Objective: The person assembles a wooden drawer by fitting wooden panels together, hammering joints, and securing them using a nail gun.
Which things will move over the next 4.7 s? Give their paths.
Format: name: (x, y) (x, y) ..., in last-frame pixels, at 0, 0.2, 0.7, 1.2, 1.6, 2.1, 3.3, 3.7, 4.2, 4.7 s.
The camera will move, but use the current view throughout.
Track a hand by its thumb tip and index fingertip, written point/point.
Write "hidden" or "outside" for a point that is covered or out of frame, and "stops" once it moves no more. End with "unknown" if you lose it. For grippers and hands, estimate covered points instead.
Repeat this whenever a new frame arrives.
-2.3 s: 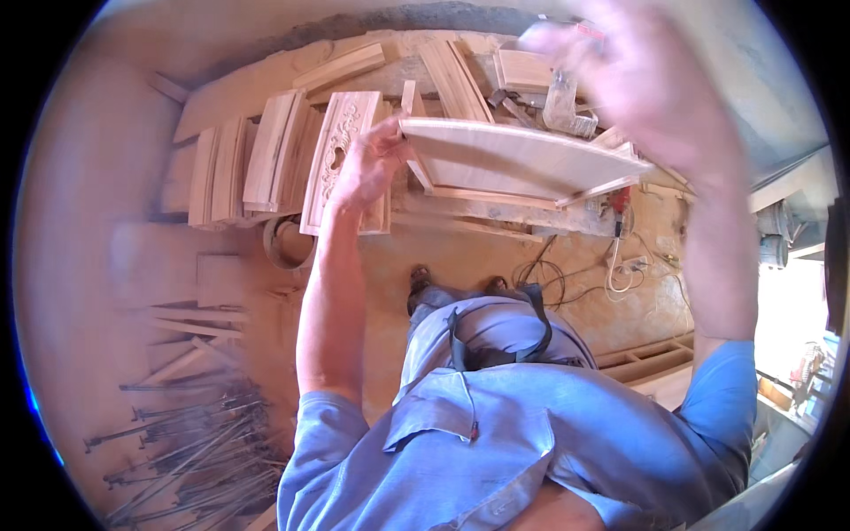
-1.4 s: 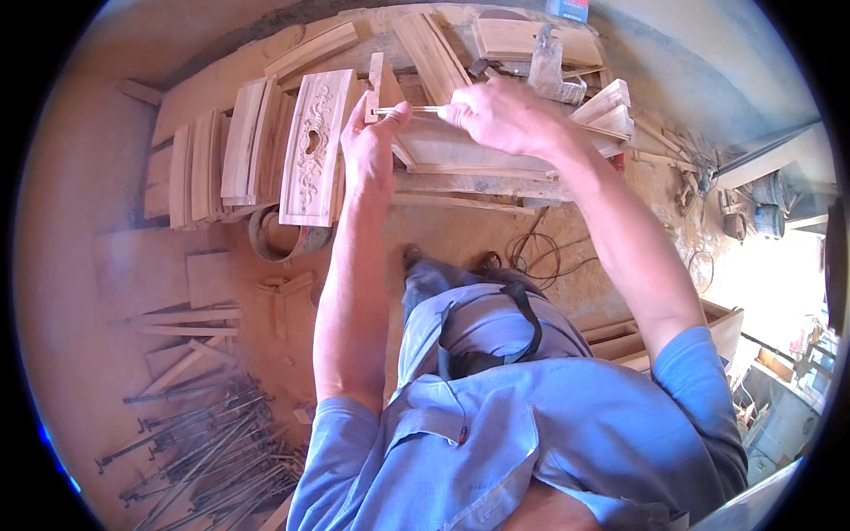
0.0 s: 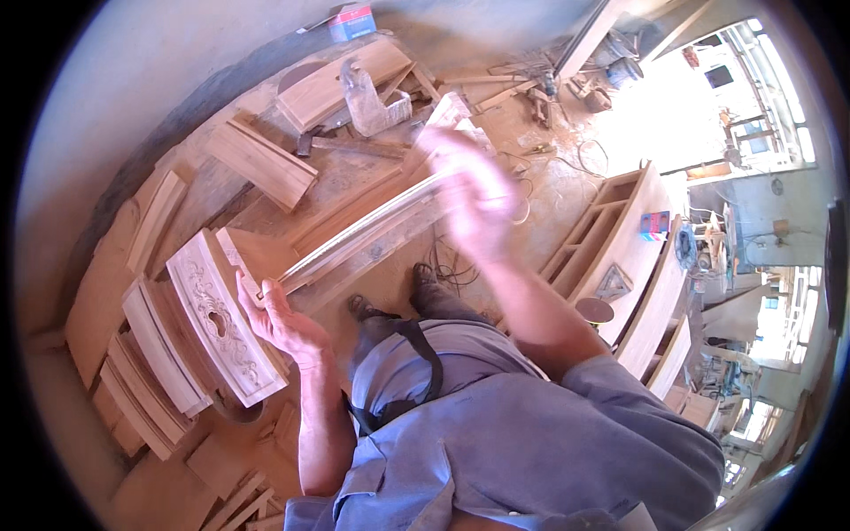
partly assembled wooden drawer: (356, 223) (369, 216) (349, 228) (384, 207) (384, 210) (372, 218) (397, 231) (403, 237) (380, 208) (360, 221)
plain wooden drawer panel: (157, 219) (157, 219) (157, 219) (157, 219) (157, 219) (157, 219) (156, 223) (131, 181) (94, 164) (214, 211)
left hand: (261, 286)/(241, 271) (258, 287)/(237, 275) (281, 293)/(247, 312) (376, 166)/(308, 149) (358, 193)/(335, 173) (238, 318)/(217, 293) (178, 218)/(170, 198) (138, 202)/(138, 196) (78, 205)/(71, 190) (177, 305)/(157, 302)
right hand: (438, 162)/(431, 141) (564, 106)/(533, 95) (450, 123)/(435, 110) (454, 121)/(442, 105) (452, 123)/(439, 109) (473, 137)/(469, 117) (517, 154)/(512, 134) (523, 149)/(516, 137) (472, 141)/(464, 121) (455, 203)/(426, 165)

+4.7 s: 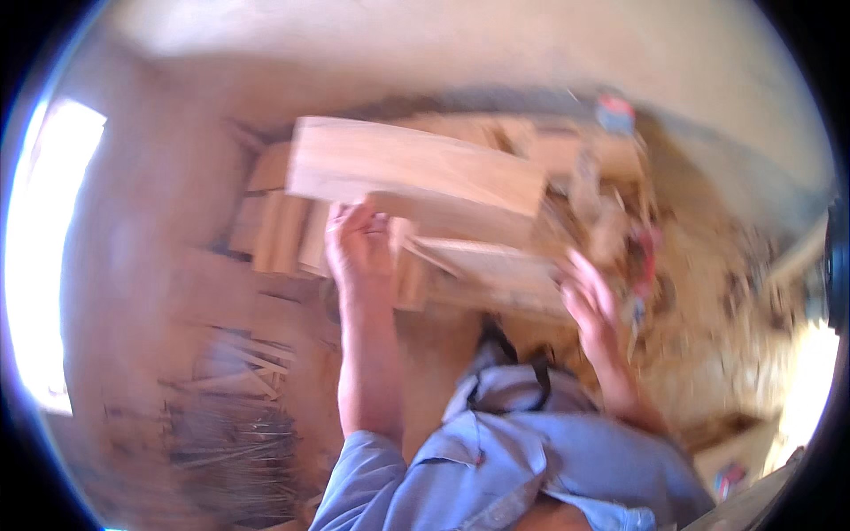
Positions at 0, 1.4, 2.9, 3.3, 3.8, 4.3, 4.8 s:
plain wooden drawer panel: (418, 179) (492, 325) (506, 325) (463, 335) (420, 401) (449, 380) (452, 366)
flat glue spreader stick: hidden hidden (615, 184) (615, 184) (615, 184) (613, 182) (642, 171)
left hand: (363, 205)/(353, 194) (483, 343)/(489, 333) (473, 319)/(491, 329) (435, 326)/(437, 324) (401, 383)/(386, 387) (432, 363)/(404, 368) (448, 346)/(394, 353)
right hand: (564, 290)/(570, 253) (591, 343)/(585, 338) (552, 362)/(556, 356) (634, 284)/(631, 280) (624, 194)/(619, 190) (616, 195)/(619, 199) (613, 202)/(614, 206)

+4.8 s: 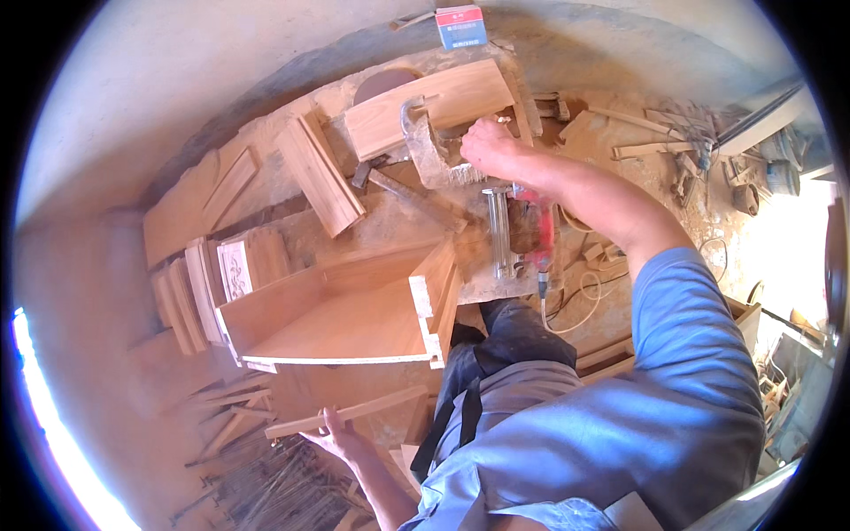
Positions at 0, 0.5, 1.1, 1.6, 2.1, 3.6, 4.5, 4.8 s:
plain wooden drawer panel: (348, 413) (331, 420) (293, 414) (296, 449) (299, 456) (288, 455) (298, 432) (296, 427)
flat glue spreader stick: (502, 121) (502, 166) (290, 523) outside outside outside (277, 508) (286, 503)
left hand: (330, 409)/(298, 417) (334, 434)/(296, 400) (334, 450)/(278, 391) (336, 478)/(282, 436) (335, 481)/(279, 438) (269, 467)/(261, 439) (285, 458)/(288, 430) (283, 457)/(284, 430)
right hand: (483, 150)/(487, 154) (533, 160)/(533, 170) (442, 412)/(425, 382) (316, 450)/(289, 440) (332, 474)/(300, 482) (354, 461)/(326, 453) (349, 440)/(321, 438) (349, 448)/(340, 435)

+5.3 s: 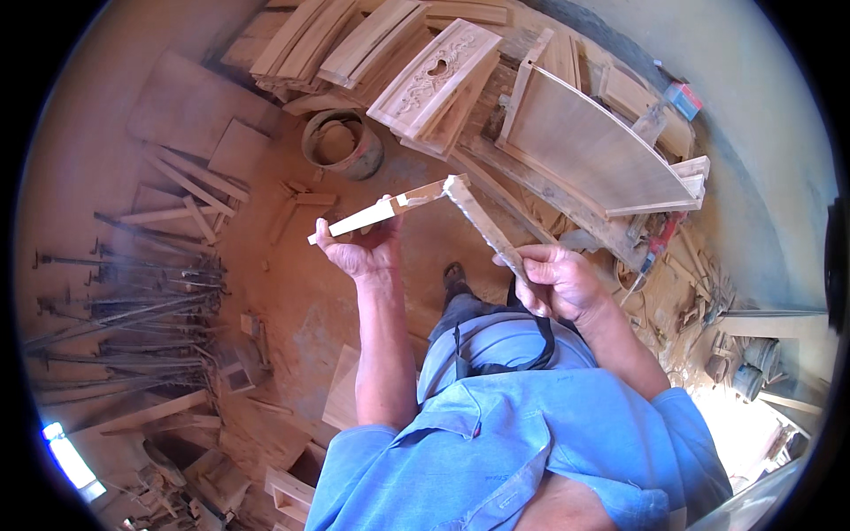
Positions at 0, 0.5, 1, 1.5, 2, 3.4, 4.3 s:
partly assembled wooden drawer: (591, 146) (591, 146) (591, 146) (591, 146) (591, 146) (591, 146) (645, 196)
plain wooden drawer panel: (382, 211) (384, 203) (385, 211) (389, 206) (384, 208) (564, 41) (649, 133)
flat glue spreader stick: (491, 236) (484, 214) (461, 209) (480, 209) (463, 216) (657, 151) (684, 171)
left hand: (318, 224)/(353, 203) (321, 223)/(350, 199) (326, 231)/(351, 206) (324, 226)/(353, 200) (327, 227)/(356, 199) (572, 122)/(562, 28) (628, 145)/(659, 140)
right hand: (525, 260)/(499, 259) (516, 250)/(511, 218) (499, 249)/(495, 216) (508, 249)/(505, 217) (497, 261)/(492, 225) (665, 163)/(663, 147) (666, 230)/(676, 216)

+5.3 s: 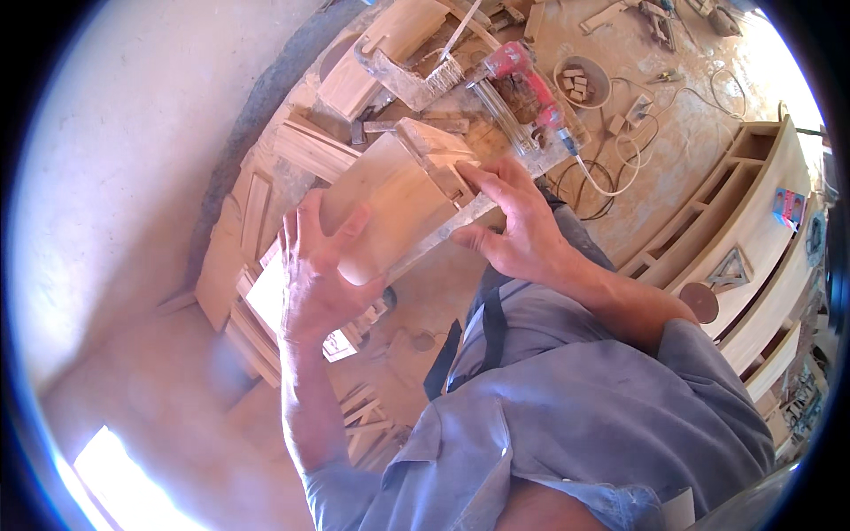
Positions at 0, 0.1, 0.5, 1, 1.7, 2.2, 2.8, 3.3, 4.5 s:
partly assembled wooden drawer: (445, 162) (445, 162) (446, 163) (452, 220) (468, 211) (459, 167) (459, 170) (450, 170) (433, 165)
plain wooden drawer panel: (365, 219) (366, 217) (372, 213) (350, 230) stops
red pneumatic nail gun: (518, 90) (518, 90) (518, 90) (518, 90) (518, 90) (520, 87) (521, 95) (579, 131) (539, 137)
left hand: (370, 275)/(367, 210) (370, 274)/(368, 209) (379, 268)/(375, 207) (393, 243)/(383, 189) (456, 194)/(396, 123) (457, 208)/(401, 132) (452, 208)/(401, 132) (448, 211)/(402, 138) (447, 211)/(389, 130)
right hand: (455, 240)/(463, 168) (454, 239)/(462, 168) (451, 233)/(463, 170) (464, 202)/(470, 173) (476, 181)/(470, 160) (542, 111)/(541, 105) (531, 87)/(536, 77) (584, 159)/(580, 138) (561, 173)/(568, 158)

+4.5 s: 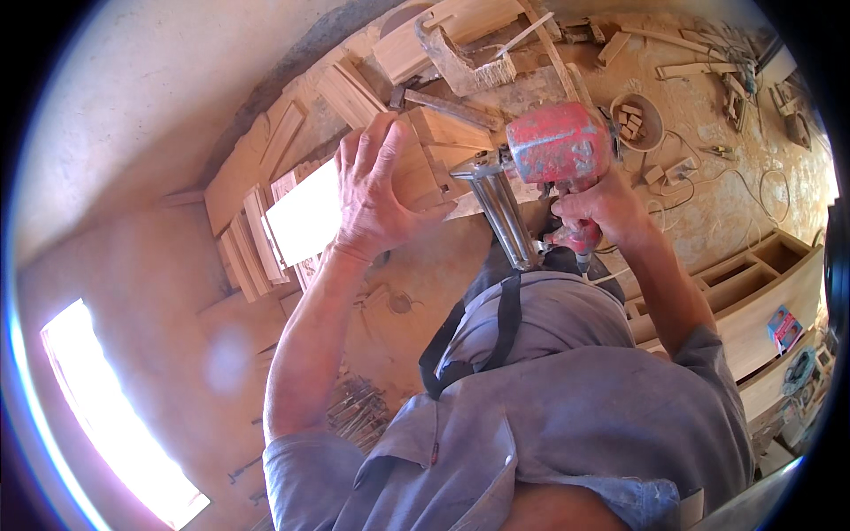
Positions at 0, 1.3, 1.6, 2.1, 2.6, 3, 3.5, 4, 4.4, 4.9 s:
partly assembled wooden drawer: (452, 153) (446, 155) (446, 159) (449, 158) (429, 208) (423, 214) (430, 210) stops
red pneumatic nail gun: (551, 166) (560, 129) (571, 137) stops
hatchet-style hammer with wooden handle: (442, 108) (442, 108) (442, 108) (423, 103) (393, 119) (382, 140) (389, 301) (317, 315) (314, 326) (321, 317)
left hand: (440, 203)/(406, 119) (428, 205)/(390, 129) (422, 209)/(386, 140) (409, 219)/(359, 148) (405, 208)/(362, 147) (410, 195)/(365, 140) stops
right hand: (557, 207)/(569, 195) (541, 133)/(537, 120) (496, 131)/(493, 120) (492, 122)/(487, 110) (482, 96)/(489, 101) (539, 124)/(529, 99) (542, 236)/(563, 218) (505, 260)/(542, 219) (511, 262)/(539, 219) (522, 249)/(540, 209)

